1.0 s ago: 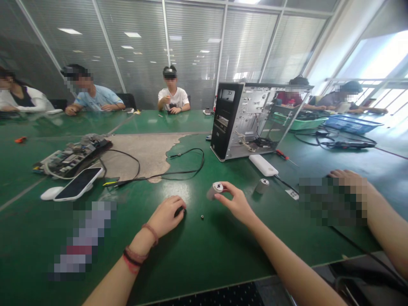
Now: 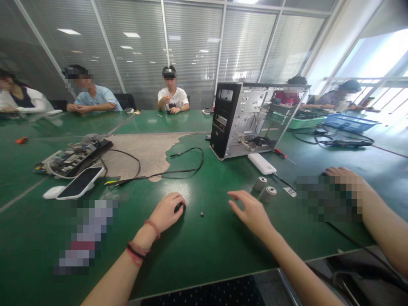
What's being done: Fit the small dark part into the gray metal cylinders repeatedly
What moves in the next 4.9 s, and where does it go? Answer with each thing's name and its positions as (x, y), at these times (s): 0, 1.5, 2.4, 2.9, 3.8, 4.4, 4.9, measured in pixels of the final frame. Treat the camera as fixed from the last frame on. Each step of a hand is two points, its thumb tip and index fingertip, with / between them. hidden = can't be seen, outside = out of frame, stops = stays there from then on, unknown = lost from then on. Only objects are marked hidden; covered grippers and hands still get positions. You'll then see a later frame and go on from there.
gray metal cylinder: (260, 184) (260, 184) (260, 184) (246, 179) (195, 204) (194, 202) (197, 205)
small dark part: (202, 214) (269, 187) hidden hidden hidden hidden hidden
left hand: (182, 206)/(186, 207) (183, 205)/(187, 206) (183, 206)/(186, 207) (183, 205)/(187, 205) (193, 212)/(196, 202) (196, 211)/(196, 201) (196, 204)/(194, 206)
right hand: (234, 203)/(231, 193) (273, 190)/(270, 187) (267, 185)/(271, 177) (243, 181)/(245, 176) (196, 212)/(195, 197) (199, 208)/(195, 197) (201, 201)/(199, 195)

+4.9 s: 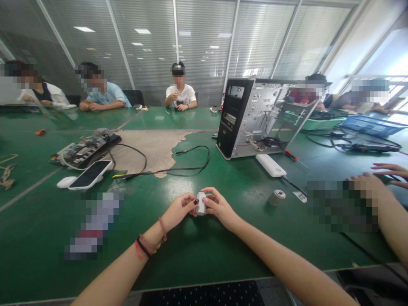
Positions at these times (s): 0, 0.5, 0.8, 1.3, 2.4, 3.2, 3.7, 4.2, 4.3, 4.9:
left hand: (200, 202)/(198, 205) (198, 198)/(197, 206) (198, 199)/(197, 207) (198, 199)/(197, 208) (202, 214)/(200, 205) (200, 212)/(203, 203) (199, 213)/(202, 204) (196, 211)/(199, 203) (196, 212)/(199, 204) (186, 207)/(192, 197)
right hand: (205, 200)/(203, 193) (207, 196)/(202, 198) (207, 196)/(201, 199) (206, 197)/(202, 199) (203, 211)/(200, 201) (205, 208)/(201, 206) (207, 204)/(204, 203) (205, 210)/(202, 211) (206, 211)/(201, 211) (197, 216)/(196, 201)

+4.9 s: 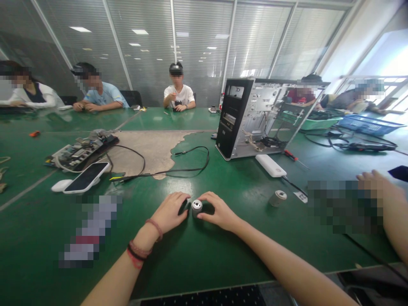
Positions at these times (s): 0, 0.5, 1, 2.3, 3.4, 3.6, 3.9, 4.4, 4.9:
gray metal cylinder: (277, 199) (277, 199) (277, 199) (277, 199) (277, 199) (277, 199) (279, 197) (248, 205) (197, 202)
gray metal cylinder: (196, 207) (196, 208) (254, 171) (266, 184) stops
small dark part: hidden hidden (204, 214) (213, 202) (268, 178) hidden hidden hidden hidden
left hand: (186, 210)/(192, 200) (187, 208)/(193, 201) (185, 208)/(193, 203) (186, 208)/(193, 207) (187, 209)/(193, 209) (187, 209)/(194, 207) (188, 209)/(196, 203) (190, 210)/(196, 203) (196, 207)/(194, 197)
right hand: (198, 219)/(196, 203) (196, 216)/(195, 203) (252, 173)/(254, 167) (217, 201)/(214, 202) (270, 178)/(270, 175) (278, 182)/(278, 180) (275, 198)/(282, 188) (247, 205)/(249, 193) (198, 199)/(198, 191)

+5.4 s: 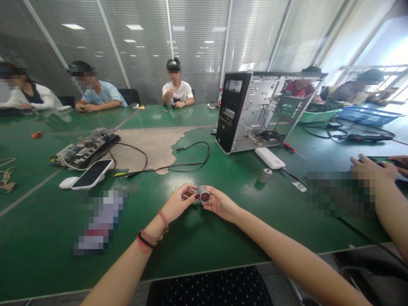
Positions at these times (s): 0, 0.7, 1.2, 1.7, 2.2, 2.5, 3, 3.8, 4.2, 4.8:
left hand: (198, 196)/(198, 190) (199, 197)/(201, 189) (199, 197)/(202, 189) (199, 196)/(203, 189) (199, 195)/(200, 186) (199, 195)/(199, 186) (203, 206)/(202, 189) (198, 204)/(201, 187) stops
right hand: (206, 187)/(203, 189) (205, 187)/(201, 194) (205, 187)/(201, 192) (206, 188)/(201, 190) (206, 188)/(203, 188) (206, 190)/(205, 186) (203, 204)/(202, 187) stops

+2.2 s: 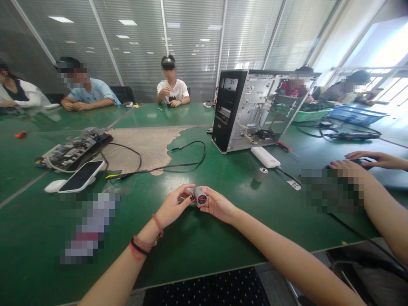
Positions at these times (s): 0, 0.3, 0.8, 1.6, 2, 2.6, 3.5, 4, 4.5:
left hand: (195, 198)/(196, 188) (195, 198)/(194, 187) (199, 208)/(197, 191) (194, 206)/(196, 189) (196, 207)/(199, 195) (196, 205)/(199, 197) (198, 209)/(198, 201) stops
right hand: (202, 189)/(199, 190) (202, 192)/(201, 187) (199, 206)/(197, 189) (199, 208)/(195, 194) (200, 206)/(197, 196) (201, 206)/(198, 192) (201, 200)/(196, 200) (202, 195)/(198, 195) (205, 205)/(203, 206)

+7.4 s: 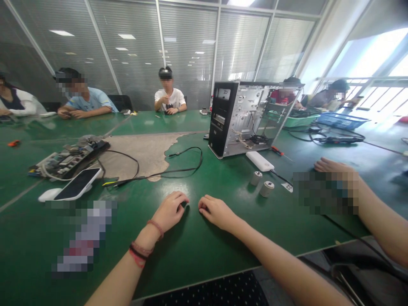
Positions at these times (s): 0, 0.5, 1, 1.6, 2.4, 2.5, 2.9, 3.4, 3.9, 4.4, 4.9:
gray metal cylinder: (256, 178) (256, 178) (256, 178) (256, 177) (212, 187) (206, 193) (191, 206) (196, 202) (199, 198) (201, 198) (196, 203)
small dark part: (200, 209) (272, 172) (268, 182) hidden hidden hidden hidden hidden hidden hidden hidden
left hand: (180, 206)/(189, 205) (180, 206)/(190, 205) (181, 206)/(189, 205) (181, 206)/(189, 205) (180, 206)/(189, 205) (181, 206)/(190, 204) (181, 207)/(190, 205) (186, 209)/(195, 202) (189, 208)/(194, 209) (190, 208)/(195, 209) (194, 204)/(192, 198)
right hand: (202, 210)/(200, 210) (277, 177)/(273, 174) (270, 185)/(268, 182) (257, 177)/(260, 174) (214, 190)/(211, 180) (209, 196)/(206, 183) (193, 212)/(189, 204) (200, 197)/(200, 191) (203, 190)/(201, 192) (203, 190)/(196, 197) (199, 198)/(201, 192)

